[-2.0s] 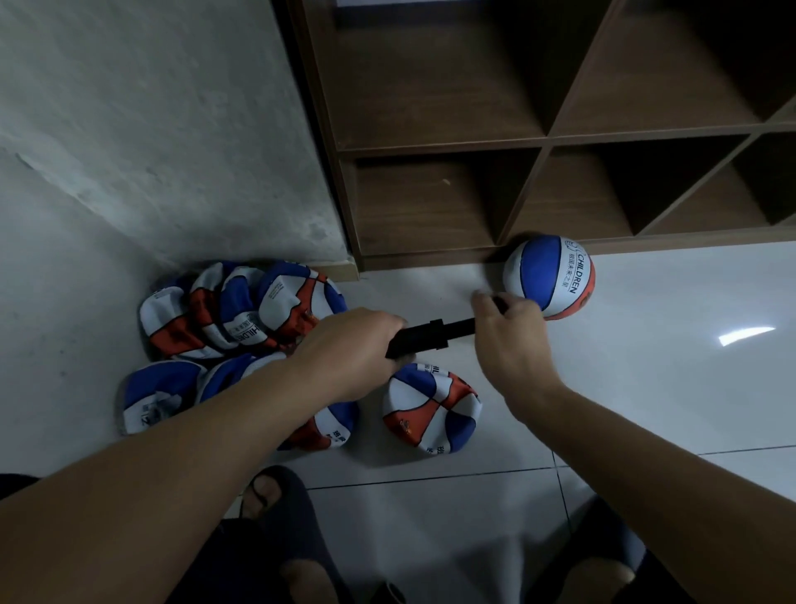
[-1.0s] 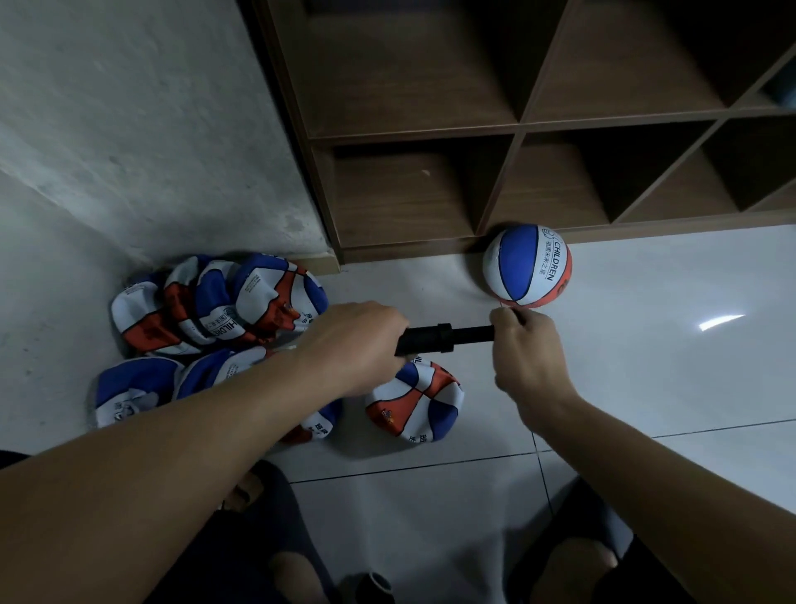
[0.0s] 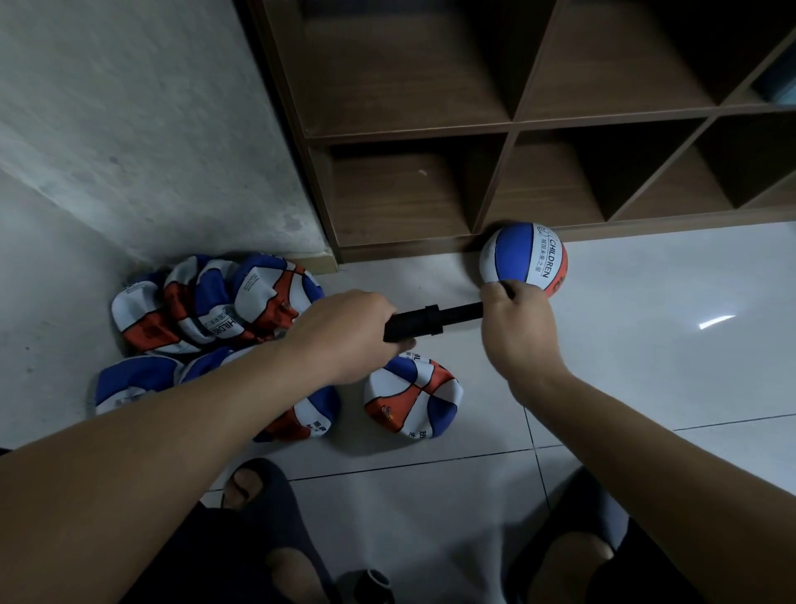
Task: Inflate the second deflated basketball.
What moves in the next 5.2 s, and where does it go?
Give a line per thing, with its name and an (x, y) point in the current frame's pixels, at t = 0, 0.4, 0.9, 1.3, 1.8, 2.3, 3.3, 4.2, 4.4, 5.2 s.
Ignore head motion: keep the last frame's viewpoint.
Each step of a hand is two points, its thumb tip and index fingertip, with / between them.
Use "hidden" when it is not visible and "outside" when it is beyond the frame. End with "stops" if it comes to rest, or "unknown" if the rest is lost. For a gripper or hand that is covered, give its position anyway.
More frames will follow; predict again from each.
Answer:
black hand pump: (419, 323) (429, 326) (414, 312) (430, 326) (405, 301) (427, 316) (425, 306) (409, 306) (421, 316) (403, 305)
left hand: (415, 339)/(384, 345) (428, 342)/(402, 343) (402, 328)/(373, 339) (428, 342)/(398, 344) (389, 322)/(359, 328) (424, 332)/(402, 332) (417, 322)/(392, 330) (396, 325)/(371, 330) (410, 332)/(388, 338) (385, 325)/(360, 329)
right hand: (496, 291)/(498, 311) (467, 299)/(464, 323) (513, 278)/(519, 296) (466, 298)/(461, 320) (534, 267)/(542, 284) (467, 287)/(466, 312) (488, 276)/(480, 299) (518, 274)/(522, 290) (490, 289)/(495, 310) (529, 266)/(527, 279)

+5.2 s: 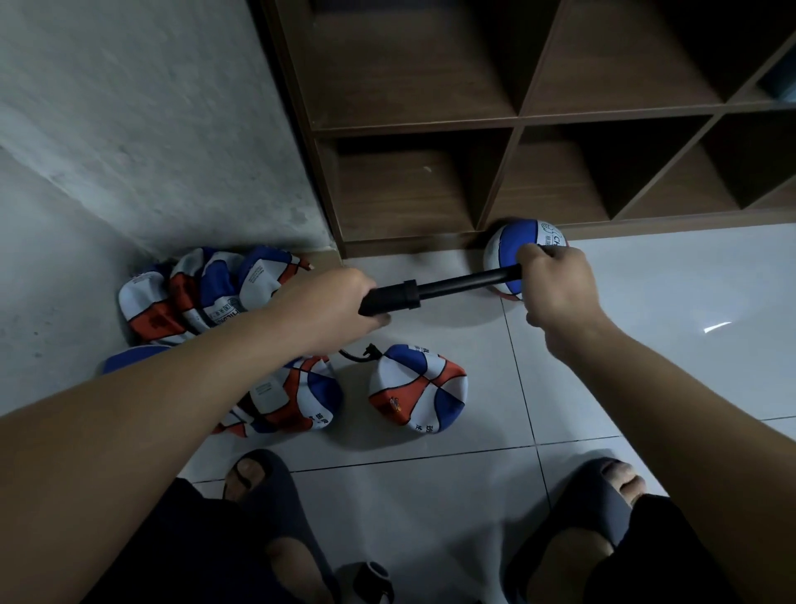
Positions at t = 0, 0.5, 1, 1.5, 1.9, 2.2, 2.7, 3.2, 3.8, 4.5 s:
black hand pump: (405, 295) (425, 309) (410, 296) (422, 303) (426, 305) (407, 287) (427, 311) (416, 294) (425, 300) (410, 297)
left hand: (388, 316)/(363, 319) (421, 325)/(396, 326) (397, 316)/(371, 323) (414, 320)/(384, 329) (423, 322)/(395, 324) (391, 306)/(361, 316) (422, 327)/(392, 334) (400, 312)/(371, 324) (418, 313)/(387, 326) (392, 318)/(365, 325)
right hand: (531, 257)/(530, 271) (466, 282)/(463, 307) (518, 267)/(514, 287) (486, 272)/(485, 297) (461, 278)/(458, 303) (524, 255)/(524, 271) (474, 283)/(472, 306) (496, 263)/(493, 286) (473, 271)/(463, 293) (534, 268)/(531, 275)

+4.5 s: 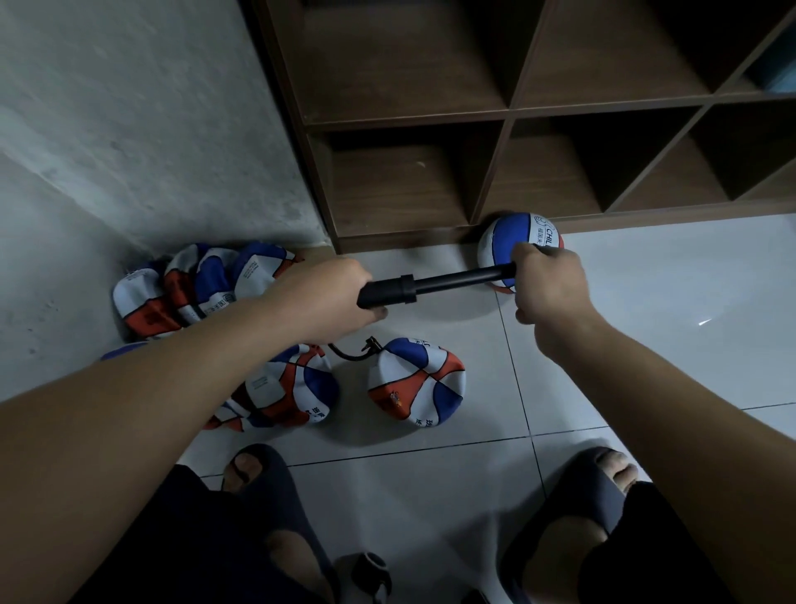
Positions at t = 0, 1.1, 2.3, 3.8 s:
black hand pump: (403, 289) (405, 288) (417, 288) (426, 304)
left hand: (385, 310)/(358, 317) (386, 308)/(359, 312) (402, 307)/(381, 312) (417, 319)/(392, 320)
right hand: (524, 258)/(521, 265) (526, 262)/(524, 266) (522, 258)/(526, 270) (463, 278)/(464, 304)

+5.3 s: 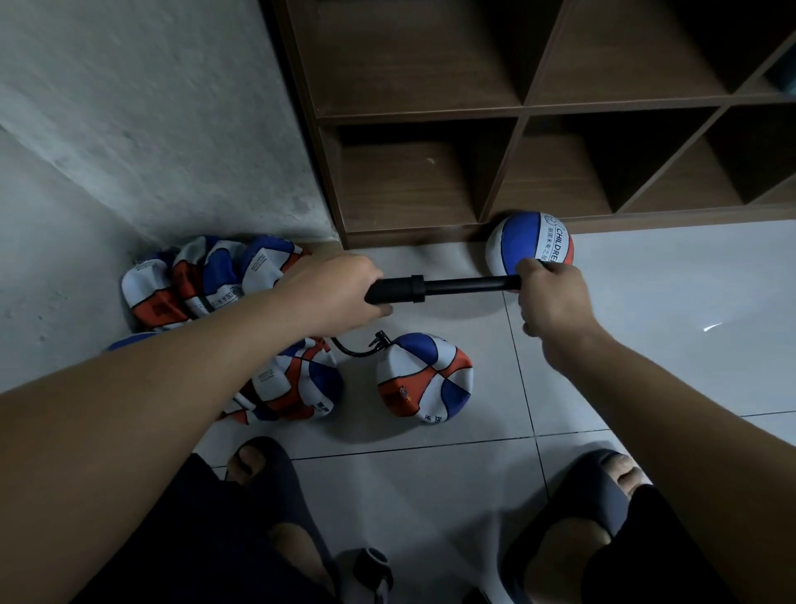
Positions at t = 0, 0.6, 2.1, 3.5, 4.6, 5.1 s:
black hand pump: (410, 289) (434, 304) (408, 286) (418, 296) (426, 297) (434, 310)
left hand: (393, 305)/(368, 309) (428, 317)/(401, 323) (386, 306)/(361, 308) (399, 308)/(373, 317) (399, 305)/(377, 317) (425, 321)/(396, 329)
right hand: (523, 272)/(518, 283) (470, 275)/(467, 304) (528, 270)/(526, 287) (510, 279)/(505, 301) (520, 280)/(520, 298) (474, 284)/(477, 314)

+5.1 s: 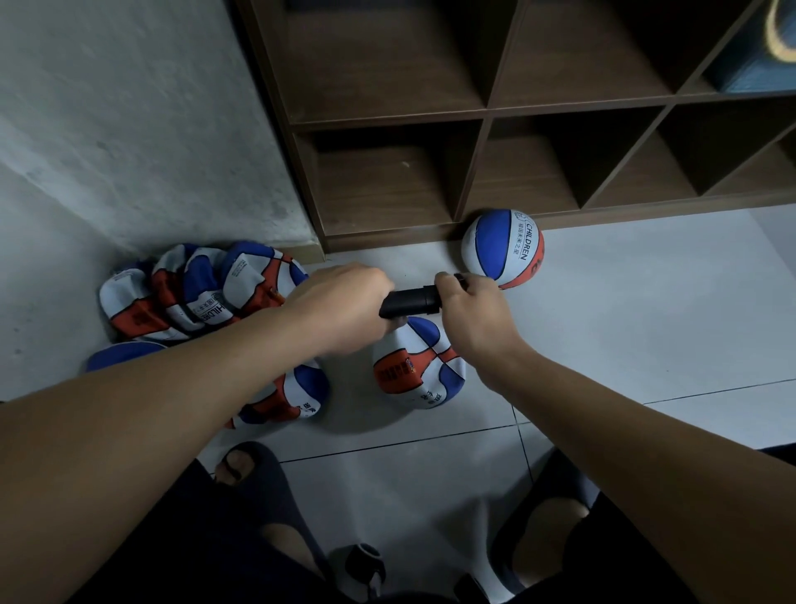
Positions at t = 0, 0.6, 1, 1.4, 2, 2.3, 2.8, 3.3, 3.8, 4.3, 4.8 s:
black hand pump: (410, 301) (403, 294) (406, 307) (393, 285) (410, 296) (408, 295) (400, 283) (407, 294) (389, 289) (408, 299) (386, 282)
left hand: (403, 313)/(375, 322) (388, 307)/(360, 317) (402, 318)/(371, 328) (374, 304)/(349, 306) (403, 313)/(376, 321) (393, 310)/(370, 317) (380, 299)/(355, 309) (398, 309)/(373, 318) (372, 307)/(347, 314) (401, 315)/(374, 325) (364, 302)/(343, 305)
right hand: (447, 275)/(451, 303) (480, 268)/(475, 285) (436, 274)/(436, 303) (502, 260)/(491, 274) (446, 263)/(441, 292) (450, 260)/(451, 293) (497, 259)/(498, 276) (443, 262)/(440, 292) (498, 261)/(490, 275) (439, 272)/(442, 301) (501, 259)/(499, 277)

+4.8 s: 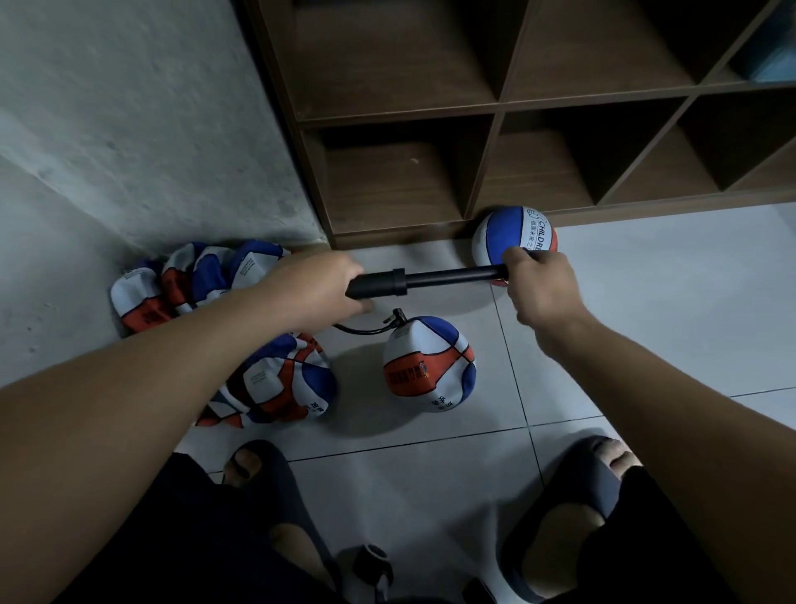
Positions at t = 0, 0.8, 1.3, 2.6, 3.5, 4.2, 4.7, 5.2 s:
black hand pump: (394, 283) (412, 302) (403, 284) (414, 296) (403, 294) (412, 297) (413, 291) (417, 300)
left hand: (371, 302)/(350, 306) (407, 316)/(378, 323) (386, 297)/(359, 308) (402, 310)/(373, 321) (380, 306)/(358, 318) (391, 312)/(368, 322) (392, 305)/(371, 317) (397, 315)/(375, 326)
right hand: (512, 259)/(511, 277) (443, 269)/(445, 304) (513, 256)/(514, 275) (472, 269)/(474, 295) (497, 266)/(494, 289) (461, 271)/(461, 296) (479, 259)/(476, 283) (448, 268)/(449, 299)

